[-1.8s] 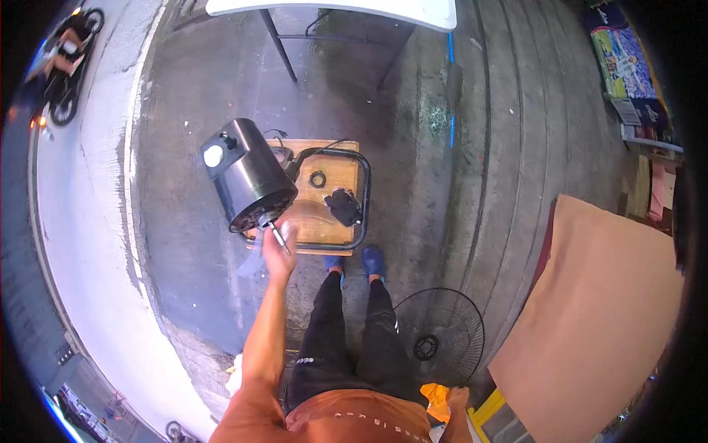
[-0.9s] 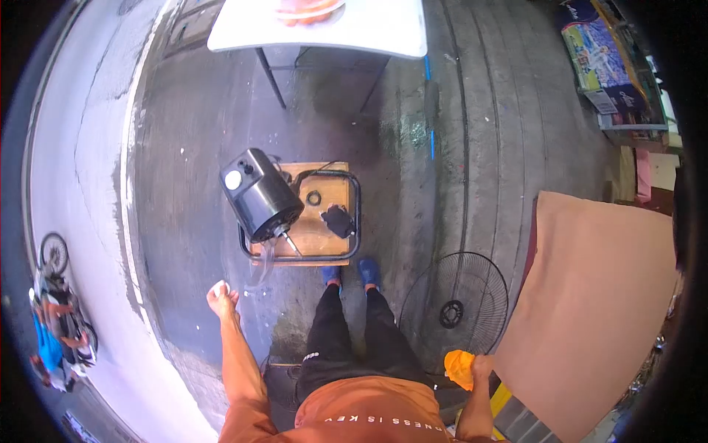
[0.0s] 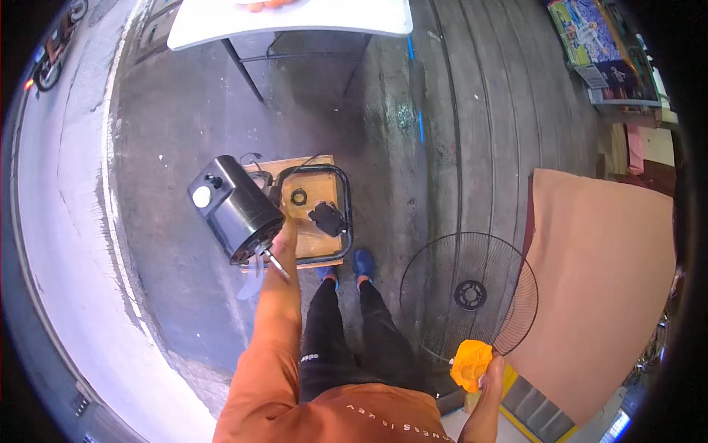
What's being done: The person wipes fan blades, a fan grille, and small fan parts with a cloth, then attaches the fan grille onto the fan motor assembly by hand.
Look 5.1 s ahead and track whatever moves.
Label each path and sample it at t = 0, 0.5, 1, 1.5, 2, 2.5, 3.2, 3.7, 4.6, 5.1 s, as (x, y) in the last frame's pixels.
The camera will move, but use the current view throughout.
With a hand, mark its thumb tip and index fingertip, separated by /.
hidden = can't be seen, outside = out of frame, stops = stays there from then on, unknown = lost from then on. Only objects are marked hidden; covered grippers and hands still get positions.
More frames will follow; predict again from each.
black wire fan grille: (470, 295) (460, 307) (492, 301) (537, 273) (546, 254) (546, 248) (547, 251) (544, 255) stops
orange, white and red cloth: (470, 364) (454, 373) (484, 358) (544, 304) (561, 288) (564, 280) (566, 279) (556, 289) (428, 418) outside
black plastic ring nut: (299, 197) (311, 218) (324, 240) (350, 297) (452, 310) (493, 301) (495, 309) (533, 286) hidden hidden
small white fan cap: (255, 232) (273, 195) (261, 199) stops
left hand: (285, 210)/(279, 198) (299, 203)/(299, 186) (336, 242)/(320, 231) (359, 292)/(340, 288) (455, 310)/(442, 304) (494, 302)/(482, 295) (497, 308)/(485, 302) (536, 285)/(529, 281) (424, 440)/(411, 413) outside
right hand: (493, 352)/(486, 348) (477, 364)/(471, 364) (510, 348)/(508, 354) (555, 290)/(555, 290) (562, 269)/(563, 268) (566, 261)/(566, 260) (567, 261)/(568, 259) (570, 277)/(556, 277) (435, 423)/(428, 403) outside

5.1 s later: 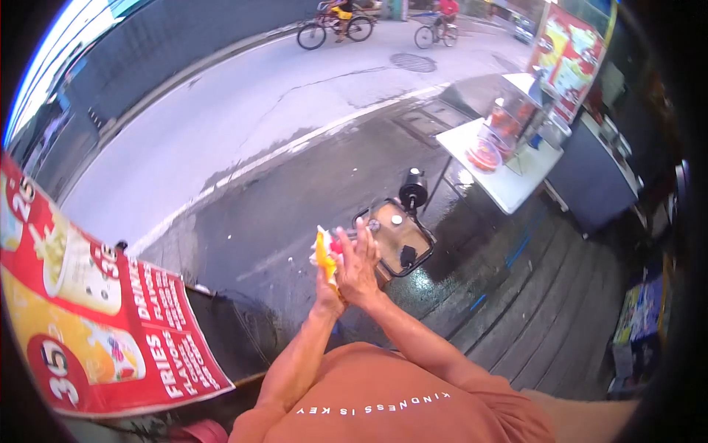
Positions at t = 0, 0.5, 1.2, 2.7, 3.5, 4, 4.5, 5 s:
orange, white and red cloth: (327, 255) (286, 219) (230, 206) (230, 97) (294, 84) (326, 75) (342, 65) (376, 52)
left hand: (326, 254)/(342, 239) (288, 220)/(303, 227) (215, 202)/(231, 196) (224, 97)/(233, 92) (297, 77)/(301, 84) (331, 70)/(333, 75) (344, 62)/(350, 66) (378, 51)/(383, 53)
right hand: (335, 255)/(342, 232) (282, 230)/(278, 214) (231, 193)/(231, 179) (223, 100)/(225, 92) (290, 83)/(295, 73) (322, 74)/(326, 70) (345, 65)/(351, 68) (381, 57)/(385, 60)

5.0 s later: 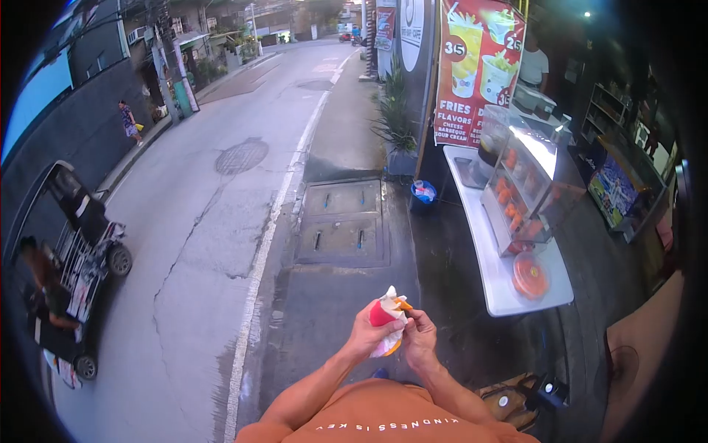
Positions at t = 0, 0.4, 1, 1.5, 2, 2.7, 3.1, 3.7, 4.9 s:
orange, white and red cloth: (388, 320) (430, 283) (465, 237) (490, 247) (512, 264) (517, 247) (520, 254) (528, 347) hidden
black plastic ring nut: hidden (445, 292) (481, 260) (505, 236) (524, 265) (525, 252) (528, 255) (534, 351) hidden
left hand: (403, 319)/(400, 304) (441, 278)/(440, 273) (472, 234)/(471, 231) (498, 229)/(504, 248) (523, 251)/(525, 272) (522, 240)/(524, 252) (521, 246)/(524, 256) (533, 337)/(529, 355) unknown
right hand: (410, 321)/(405, 309) (454, 294)/(450, 286) (471, 252)/(475, 245) (495, 238)/(507, 231) (519, 265)/(527, 261) (525, 258)/(530, 250) (526, 261)/(534, 254) (528, 352)/(535, 353) unknown

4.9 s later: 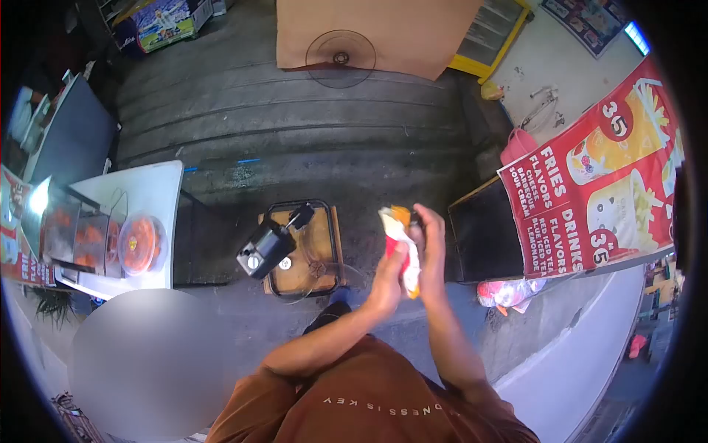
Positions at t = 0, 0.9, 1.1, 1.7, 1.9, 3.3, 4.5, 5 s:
orange, white and red cloth: (402, 246) (412, 148) (410, 153) (405, 177) (410, 173) (359, 244) (420, 114) (420, 79)
black plastic ring nut: (417, 229) hidden hidden (408, 142) hidden hidden (447, 69) (426, 45)
left hand: (395, 243)/(411, 238) (411, 138)/(414, 154) (418, 153)/(410, 156) (407, 191)/(382, 169) (418, 178)/(379, 167) (332, 259)/(329, 222) (381, 117)/(394, 85) (394, 81)/(397, 60)
right hand: (409, 236)/(420, 210) (437, 166)/(425, 141) (430, 168)/(420, 155) (419, 136)/(396, 139) (412, 183)/(398, 164) (383, 263)/(356, 258) (451, 99)/(437, 66) (430, 35)/(414, 40)

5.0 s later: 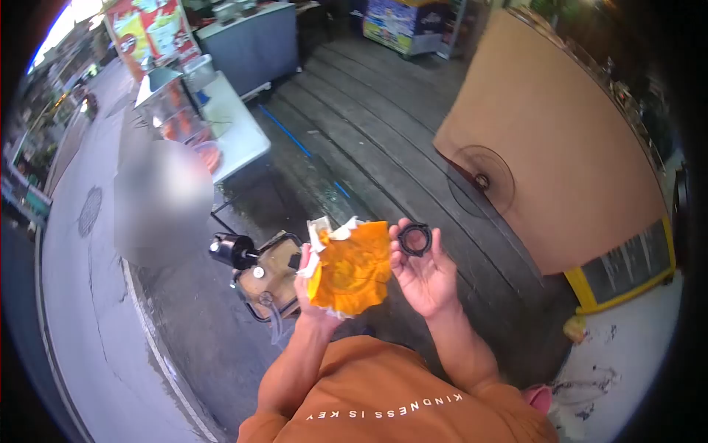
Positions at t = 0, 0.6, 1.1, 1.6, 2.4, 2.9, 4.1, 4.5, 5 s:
black wire fan grille: (481, 182) (481, 182) (481, 182) (481, 182) (481, 179) (477, 179) (327, 250) (271, 249) (245, 247)
orange, white and red cloth: (348, 267) (392, 247) (400, 201) (436, 177) (422, 203) (429, 220) (297, 351) (246, 350) (213, 343)
black plastic ring nut: (415, 239) (416, 235) (414, 185) hidden hidden hidden (347, 178) (251, 160) (211, 153)
left hand: (307, 245)/(344, 230) (386, 229)/(391, 227) (402, 176)/(411, 191) (447, 170)/(443, 174) (418, 191)/(412, 199) (420, 204)/(416, 221) (272, 332)/(263, 342) (218, 334)/(223, 345) (195, 328)/(196, 330)
right hand: (439, 232)/(406, 223) (397, 258)/(412, 217) (397, 193)/(409, 173) (441, 177)/(446, 171) (498, 163)/(503, 163) (489, 159)/(489, 162) (329, 186)/(349, 173) (235, 172)/(254, 156) (200, 167)/(209, 155)

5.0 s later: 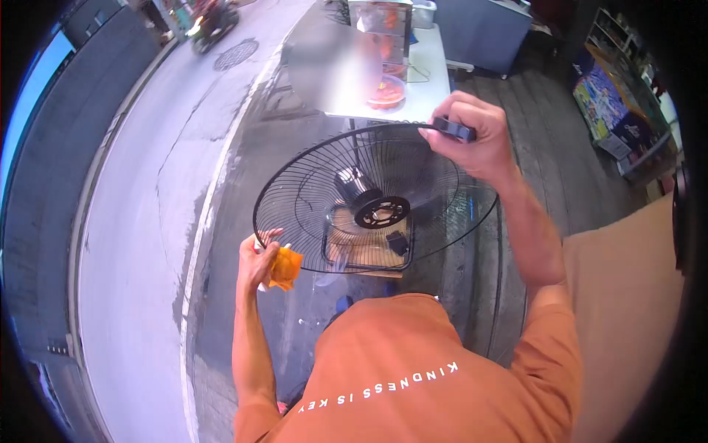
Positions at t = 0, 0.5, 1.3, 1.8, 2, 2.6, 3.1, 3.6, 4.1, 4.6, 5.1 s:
black wire fan grille: (382, 210) (377, 223) (379, 212) (371, 203) (370, 203) (369, 204) (368, 203) (367, 204) (364, 207) stops
orange, white and red cloth: (282, 267) (294, 239) (313, 210) (310, 205) (311, 205) (316, 198) (316, 197) (317, 196) (316, 205) stops
black plastic ring nut: (455, 130) (465, 182) (454, 169) (443, 159) (442, 158) (437, 158) (436, 159) (429, 187) (421, 215) (413, 243) (388, 218)
left hand: (277, 242)/(276, 243) (300, 216)/(290, 223) (321, 200)/(318, 195) (314, 198)/(314, 189) (312, 198)/(312, 187) (315, 190)/(311, 187) (317, 184)/(309, 187) stops
right hand: (432, 132)/(451, 130) (453, 178)/(458, 178) (445, 168)/(449, 165) (436, 158)/(440, 155) (434, 158)/(438, 155) (430, 156)/(434, 154) (429, 156)/(434, 153) (448, 184)/(439, 198) (429, 237)/(423, 246) (411, 242)/(409, 247) (383, 218)/(391, 217)

